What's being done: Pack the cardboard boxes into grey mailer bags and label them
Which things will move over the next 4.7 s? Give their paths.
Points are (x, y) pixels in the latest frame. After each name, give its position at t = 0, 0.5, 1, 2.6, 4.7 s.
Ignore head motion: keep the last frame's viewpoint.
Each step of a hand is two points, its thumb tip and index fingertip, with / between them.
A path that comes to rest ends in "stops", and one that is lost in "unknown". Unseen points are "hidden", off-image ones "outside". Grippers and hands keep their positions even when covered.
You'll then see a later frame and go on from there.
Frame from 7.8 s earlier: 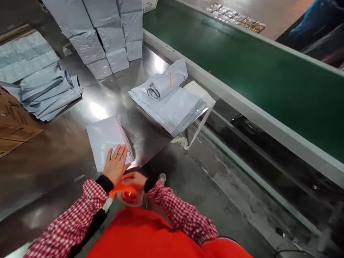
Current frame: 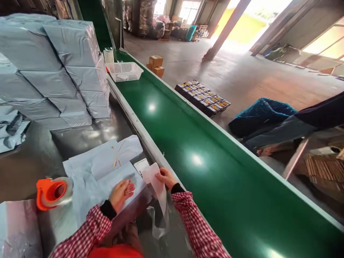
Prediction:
sealed grey mailer parcel: (19, 229) (19, 229) (19, 229) outside outside
white shipping label: (154, 178) (154, 194) (157, 191) hidden outside
strip of shipping labels: (145, 170) (146, 174) (144, 173) (130, 178) (130, 178)
right hand: (156, 176)/(156, 178) (156, 183)/(153, 175) (158, 181)/(152, 178) unknown

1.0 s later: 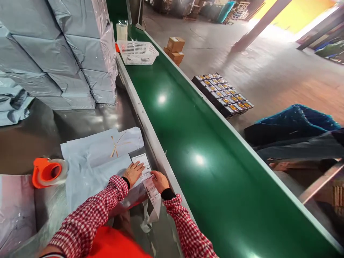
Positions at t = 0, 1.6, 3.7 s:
sealed grey mailer parcel: (16, 211) outside outside
white shipping label: (152, 188) hidden outside
strip of shipping labels: (142, 168) (125, 172) (125, 172)
left hand: (140, 173)/(146, 169) outside outside

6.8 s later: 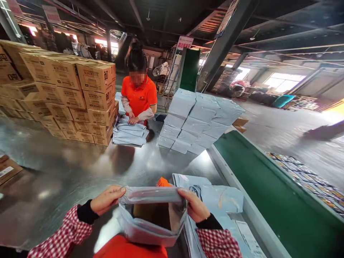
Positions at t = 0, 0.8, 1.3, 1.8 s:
left hand: (129, 190)/(129, 201) (119, 189)/(123, 203) (130, 203)/(136, 199) (115, 223)/(117, 210)
right hand: (179, 188)/(176, 191) (121, 196)/(121, 198) (139, 179)/(141, 182) (240, 229)/(228, 199)

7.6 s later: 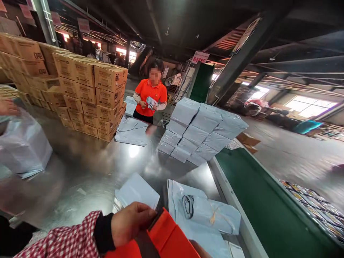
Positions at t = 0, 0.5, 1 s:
orange tape dispenser: (164, 237) (180, 234) (163, 237)
left hand: (158, 208)/(155, 221) (123, 163)/(121, 169) (118, 181)/(119, 178)

